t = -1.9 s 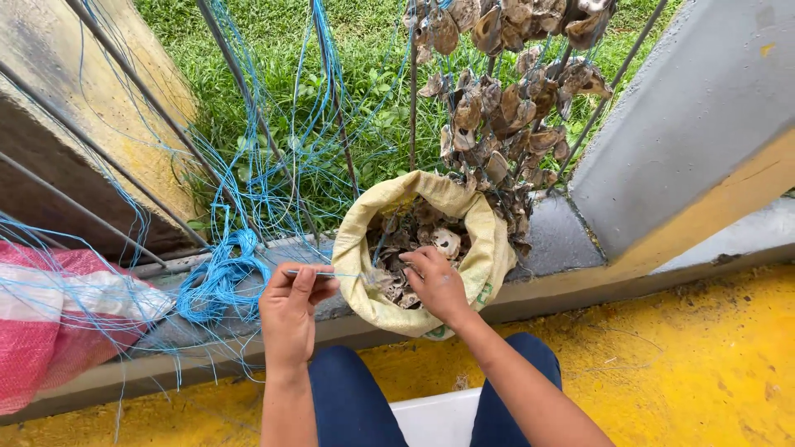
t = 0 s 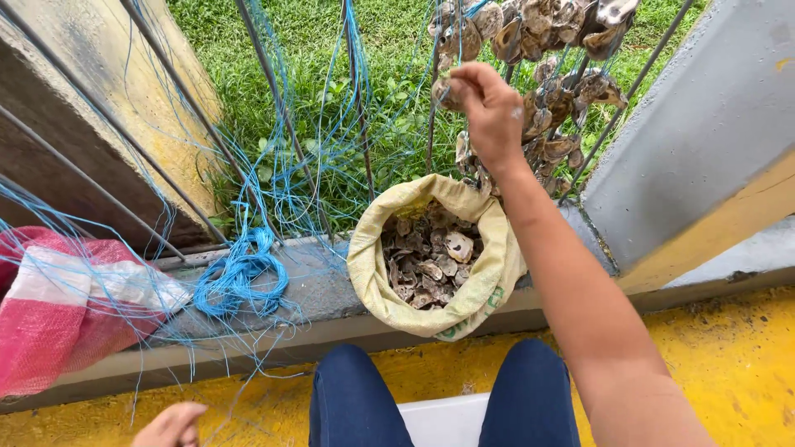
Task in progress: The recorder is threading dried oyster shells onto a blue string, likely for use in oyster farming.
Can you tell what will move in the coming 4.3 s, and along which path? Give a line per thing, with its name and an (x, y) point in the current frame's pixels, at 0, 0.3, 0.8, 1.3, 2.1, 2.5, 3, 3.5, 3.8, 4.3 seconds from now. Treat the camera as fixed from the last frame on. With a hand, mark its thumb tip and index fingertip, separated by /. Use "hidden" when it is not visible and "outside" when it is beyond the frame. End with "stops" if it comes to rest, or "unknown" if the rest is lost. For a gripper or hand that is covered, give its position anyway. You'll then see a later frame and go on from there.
blue threading string: (461, 43) (376, 147) (408, 121) (454, 80) (430, 51) (414, 26) outside (455, 23) stops
tan oyster shell: (443, 94) (435, 121) (450, 109) (455, 30) (461, 40) (460, 41) (459, 35) (458, 35) (464, 34) (462, 25)
left hand: (214, 399)/(221, 400) (298, 220)/(291, 204) (440, 119)/(440, 112) (437, 98)/(449, 101) (450, 28)/(445, 12) (446, 30)/(448, 30) outside outside outside outside
right hand: (456, 82)/(451, 77) (436, 111)/(436, 102) (458, 105)/(454, 92) (468, 16)/(470, 7) (453, 15)/(449, 12) (457, 19)/(456, 13) (466, 0)/outside outside outside outside

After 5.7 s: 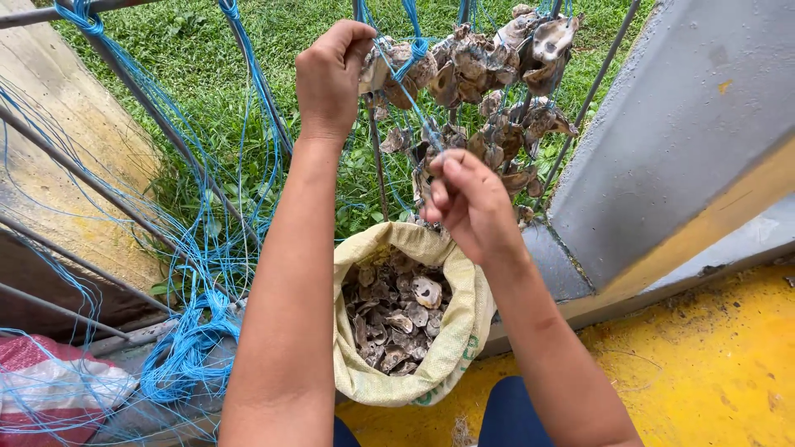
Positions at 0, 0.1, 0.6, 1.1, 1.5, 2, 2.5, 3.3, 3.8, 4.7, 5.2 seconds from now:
blue threading string: (410, 102) (416, 134) (415, 161) (406, 187) (389, 208) (379, 222) (347, 180) (387, 292) (402, 303) (473, 164) (469, 179)
left hand: (370, 34)/(371, 28) (367, 34)/(370, 29) (367, 35)/(370, 32) (363, 38)/(368, 34) (362, 45)/(366, 39) (366, 54)/(349, 31) (361, 235)/(357, 221) (354, 334)/(353, 332) (374, 318)/(373, 322) (373, 301)/(374, 297) (373, 313)/(376, 309)
right hand: (450, 165)/(440, 175) (454, 200)/(442, 212) (462, 271)/(445, 268) (442, 326)/(428, 326) (414, 359)/(405, 353) (397, 368)/(392, 354) (412, 336)/(401, 333) (487, 255)/(510, 229) (440, 305)/(436, 292) (425, 328)/(426, 322) (424, 330)/(426, 325)

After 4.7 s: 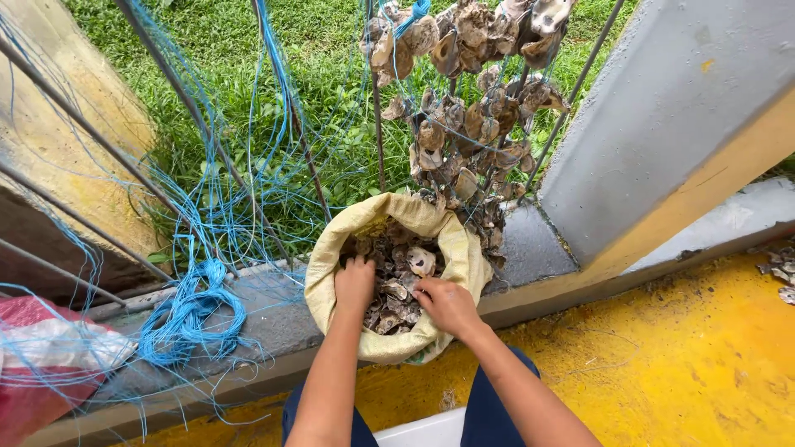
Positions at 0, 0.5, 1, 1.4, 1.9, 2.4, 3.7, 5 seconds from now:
blue threading string: (466, 140) (462, 155) (467, 153) (466, 148) (464, 133) (462, 124) (456, 122) (359, 226)
white and tan oyster shell: hidden hidden hidden hidden (375, 265) (379, 272) (389, 262) (389, 199)
left hand: (366, 274)/(367, 270) (366, 285)/(369, 281) (364, 278)/(369, 275) (365, 288)/(373, 279) (381, 272)/(376, 259) (360, 260)/(379, 263) (385, 268)/(388, 261) (306, 274)/(301, 260)
right hand: (416, 294)/(417, 290) (415, 296)/(417, 293) (416, 297)/(418, 293) (416, 295)/(418, 290) (416, 286)/(417, 282) (408, 280)/(411, 275) (399, 265)/(398, 262) (399, 193)/(396, 183)

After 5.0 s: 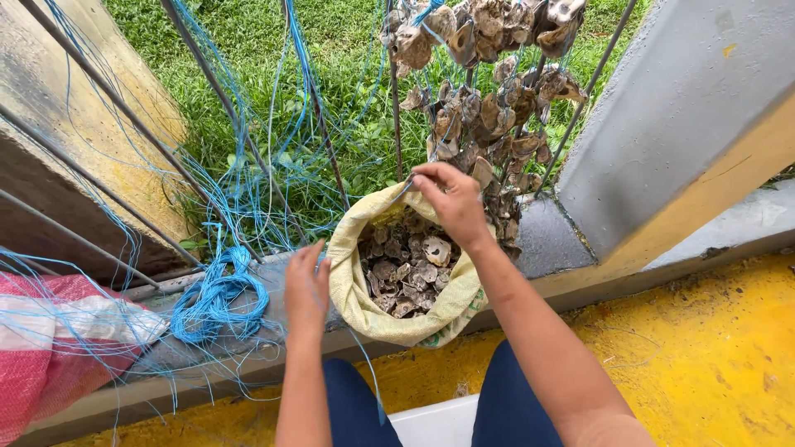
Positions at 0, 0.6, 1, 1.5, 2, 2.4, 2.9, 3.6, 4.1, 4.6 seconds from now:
blue threading string: (379, 214) (382, 259) (416, 197) (407, 187) (375, 161) (397, 129) (416, 95) (397, 127) (404, 143) (455, 181)
white and tan oyster shell: (409, 187) (410, 210) (412, 133) (407, 135) (407, 145) (417, 153) hidden hidden (398, 131) (409, 141)
left hand: (327, 262)/(322, 248) (410, 241)/(408, 228) (410, 241)/(411, 231) (410, 223)/(396, 196) (395, 160)/(401, 153) (396, 133)/(403, 128) (413, 101)/(410, 104) (407, 107)/(407, 102) (397, 110)/(398, 106) (398, 118)/(404, 107)
right hand: (418, 181)/(415, 172) (417, 203)/(413, 193) (418, 124)/(416, 116) (408, 119)/(406, 105) (405, 131)/(404, 128) (408, 126)/(408, 123) (418, 113)/(422, 111) (412, 108)/(420, 89) (410, 188)/(415, 180) (537, 216)/(523, 221)

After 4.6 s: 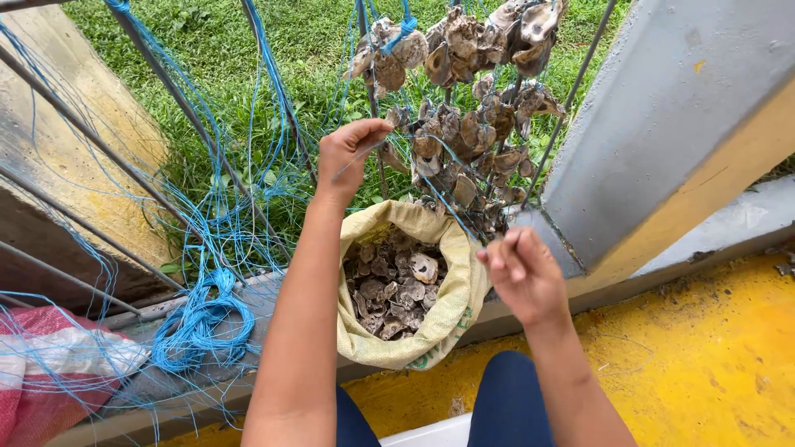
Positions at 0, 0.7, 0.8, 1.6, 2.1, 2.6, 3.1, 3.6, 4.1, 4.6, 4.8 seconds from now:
blue threading string: (441, 199) (418, 231) (417, 232) (419, 234) (409, 236) (419, 219) (416, 216) (403, 213) stops
white and tan oyster shell: (393, 156) (405, 161) (404, 164) (414, 169) (406, 178) (392, 150) stops
left hand: (380, 134)/(386, 123) (394, 142)/(391, 132) (395, 147)/(394, 136) (398, 149)/(410, 144) (393, 156)/(400, 150) (383, 246)/(392, 231) (410, 290)/(415, 286) (395, 286)/(393, 276) (389, 284)/(387, 266) (405, 287)/(413, 276) (398, 281)/(398, 277)
right hand: (529, 234)/(514, 240) (454, 311)/(438, 315) (454, 312)/(438, 315) (434, 327)/(427, 329) (428, 329)/(420, 330) (424, 290)/(418, 286) (431, 242)/(417, 246) (424, 271)/(420, 272) (424, 273)/(420, 277) (429, 273)/(425, 278) (424, 279)/(423, 278)

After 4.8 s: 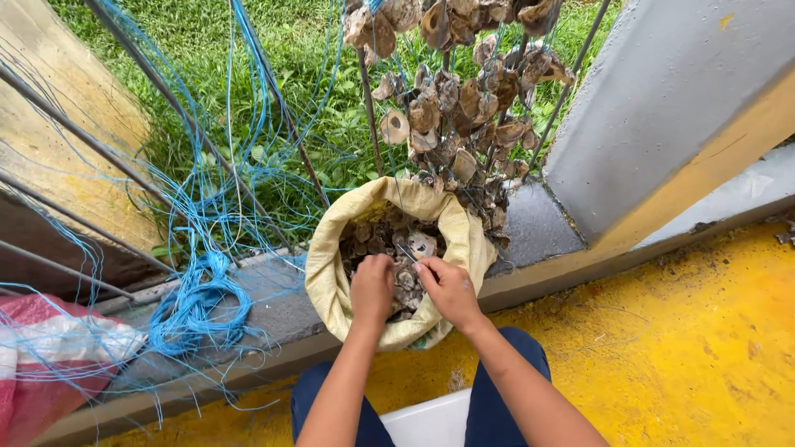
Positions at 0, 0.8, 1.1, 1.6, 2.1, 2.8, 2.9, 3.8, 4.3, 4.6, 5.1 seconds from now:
blue threading string: (399, 199) (388, 246) (387, 225) (399, 232) (406, 233) (395, 222) (392, 215) (389, 218) (389, 201) (401, 187) (401, 189)
small brownish oyster shell: hidden (396, 262) (402, 271) (401, 276) (411, 257) (397, 245) (394, 254) (391, 245) (395, 240) (398, 226) (402, 218)
left hand: (393, 272)/(393, 268) (390, 274)/(385, 274) (393, 290)/(386, 280) (380, 303)/(383, 298) (437, 381)/(445, 395) (423, 311)/(425, 314) (402, 281)/(406, 271) (395, 283)/(398, 274) (367, 248)/(375, 244) (392, 200)/(394, 195) (395, 202)/(395, 196)
right hand: (419, 271)/(418, 270) (413, 258)/(412, 262) (409, 269)/(407, 269) (407, 275)/(406, 270) (416, 253)/(412, 243) (402, 235)/(398, 219) (401, 246)/(399, 234) (399, 235)/(399, 219) (396, 224)/(394, 219) (398, 219)/(404, 218) (411, 200)/(412, 198)

